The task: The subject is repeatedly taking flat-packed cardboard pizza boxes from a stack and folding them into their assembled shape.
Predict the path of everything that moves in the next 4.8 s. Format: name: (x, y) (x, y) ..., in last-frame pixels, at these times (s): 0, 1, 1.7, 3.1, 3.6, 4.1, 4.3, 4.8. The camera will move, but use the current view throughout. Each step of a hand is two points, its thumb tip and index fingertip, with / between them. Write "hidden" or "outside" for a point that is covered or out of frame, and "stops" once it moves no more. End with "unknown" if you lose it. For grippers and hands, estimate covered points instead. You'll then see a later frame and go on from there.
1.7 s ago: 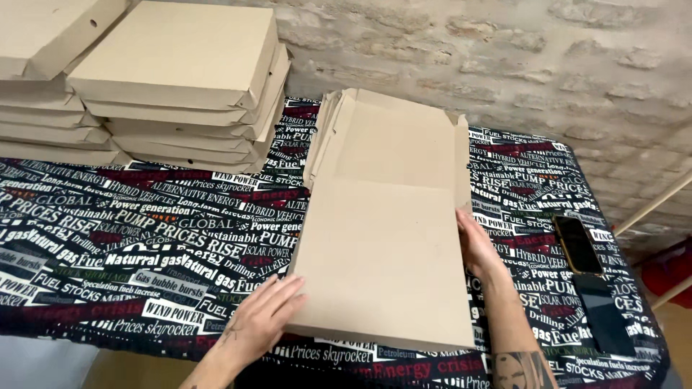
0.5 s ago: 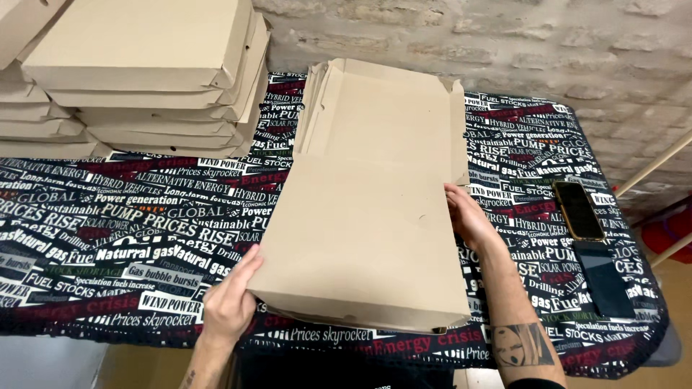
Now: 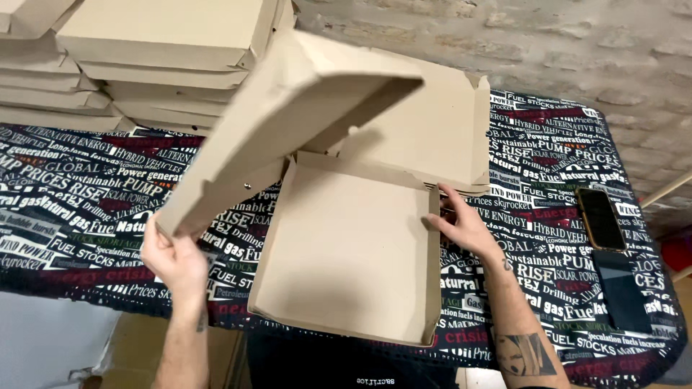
cardboard pizza box lid: (276, 124) (149, 234) (149, 234) (149, 234) (146, 233) (269, 242) (300, 253) (371, 269)
cardboard pizza box base: (348, 251) (406, 232) (395, 209) (391, 213) (414, 132) (410, 113) stops
left hand: (173, 221)/(175, 205) (45, 282)/(11, 301) (311, 270)/(315, 256) (319, 290)/(293, 294) (243, 301)/(222, 298) (369, 315)/(350, 313) (385, 364)/(377, 331) (287, 199)/(282, 182)
right hand: (435, 214)/(442, 186) (483, 195)/(490, 169) (500, 202)/(504, 193) (474, 278)/(474, 272) (500, 197)/(489, 195) (435, 170)/(445, 160) (384, 199)/(390, 189) (452, 220)/(446, 186)

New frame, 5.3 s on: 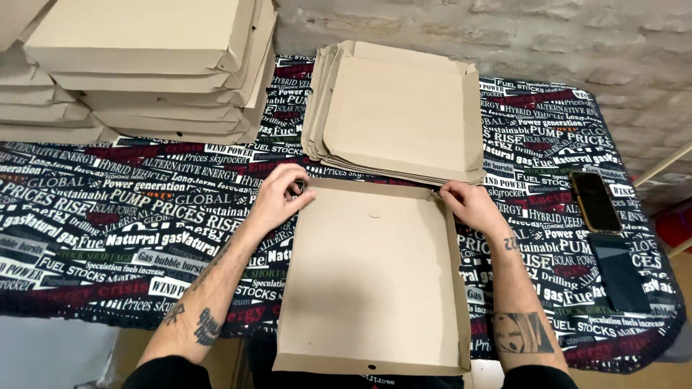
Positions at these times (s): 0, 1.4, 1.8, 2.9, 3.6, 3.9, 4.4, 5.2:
cardboard pizza box lid: (373, 276) (357, 253) (393, 208) (383, 151) (359, 147) (359, 142) (348, 156) (335, 161)
left hand: (312, 190)/(308, 178) (275, 167)/(279, 158) (305, 202)/(303, 163) (291, 176)/(289, 159) (275, 166)/(272, 155) (277, 165)/(268, 153) (345, 244)/(344, 215) (410, 214)/(411, 213)
right hand: (447, 195)/(445, 194) (437, 216)/(444, 222) (484, 170)/(484, 173) (513, 163)/(489, 162) (451, 198)/(445, 200) (455, 192)/(450, 193) (452, 195)/(448, 199) (429, 211)/(426, 216)

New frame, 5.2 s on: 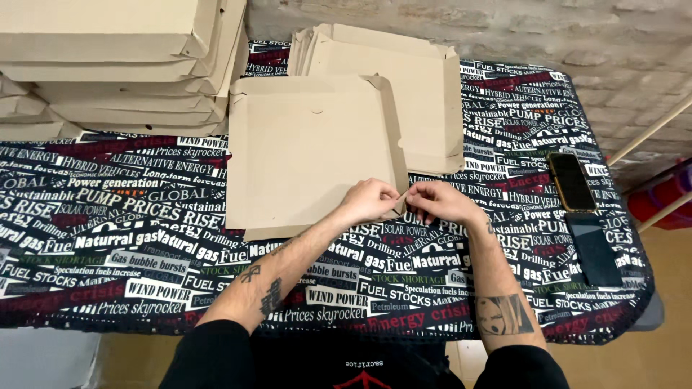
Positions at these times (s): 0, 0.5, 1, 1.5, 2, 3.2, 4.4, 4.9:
cardboard pizza box lid: (316, 153) (318, 153) (318, 157) (322, 157) (328, 150) (365, 95) stops
cardboard pizza box lid: (97, 19) (97, 19) (97, 19) (97, 19) (97, 19) (97, 19) (89, 2) (106, 8)
left hand: (395, 203)/(396, 202) (395, 202)/(400, 201) (392, 214)/(391, 206) (252, 188)/(224, 185) (250, 185)/(242, 166) (339, 147)/(326, 120) (215, 40)/(167, 8) (233, 80)/(200, 34)
right hand: (413, 199)/(411, 204) (410, 206)/(415, 219) (470, 209)/(474, 214) (579, 260)/(613, 255) (579, 260)/(610, 245) (580, 264)/(607, 243) (470, 269)/(477, 260) (476, 270)/(483, 261)

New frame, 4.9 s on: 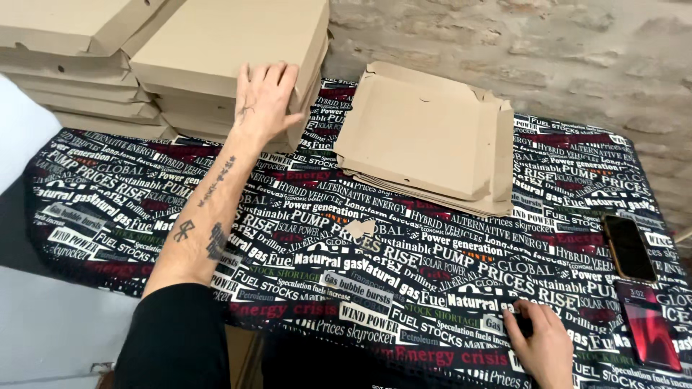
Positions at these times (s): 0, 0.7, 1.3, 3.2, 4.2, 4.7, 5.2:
cardboard pizza box lid: (232, 45) (427, 277) (415, 284) (167, 225) stops
cardboard pizza box base: hidden hidden hidden (390, 298) (396, 294) (402, 196) (393, 178)
left hand: (307, 107)/(289, 69) (329, 311)/(333, 309) (349, 351)/(359, 318) (195, 250)/(172, 240) (323, 226)/(336, 199) (328, 152)/(334, 144) (344, 253)/(342, 247)
right hand: (506, 316)/(515, 308) (532, 311)/(519, 296) (499, 315)/(507, 298) (491, 251)/(494, 231) (486, 232)/(482, 223) (522, 207)/(516, 206) (489, 219)/(483, 221)

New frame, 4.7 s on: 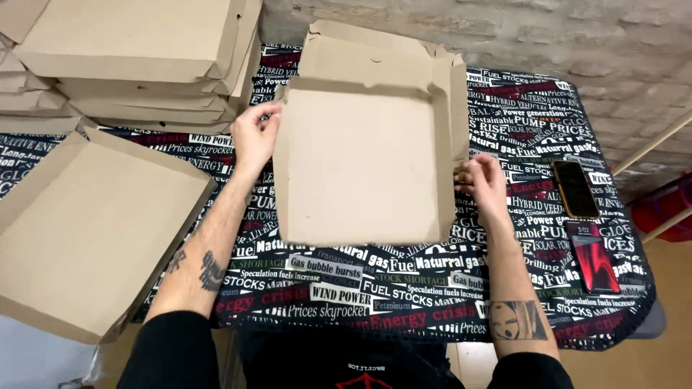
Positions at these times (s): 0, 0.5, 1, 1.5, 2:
cardboard pizza box base: (364, 162) (353, 144) (355, 143) (364, 134) (383, 106)
left hand: (278, 123)/(283, 113) (310, 230)/(306, 224) (310, 227)/(307, 222) (306, 209)/(312, 204) (314, 162)/(306, 144)
right hand: (482, 160)/(477, 159) (452, 175)/(447, 178) (447, 192)/(447, 181) (452, 176)/(453, 178) (464, 177)/(476, 166)

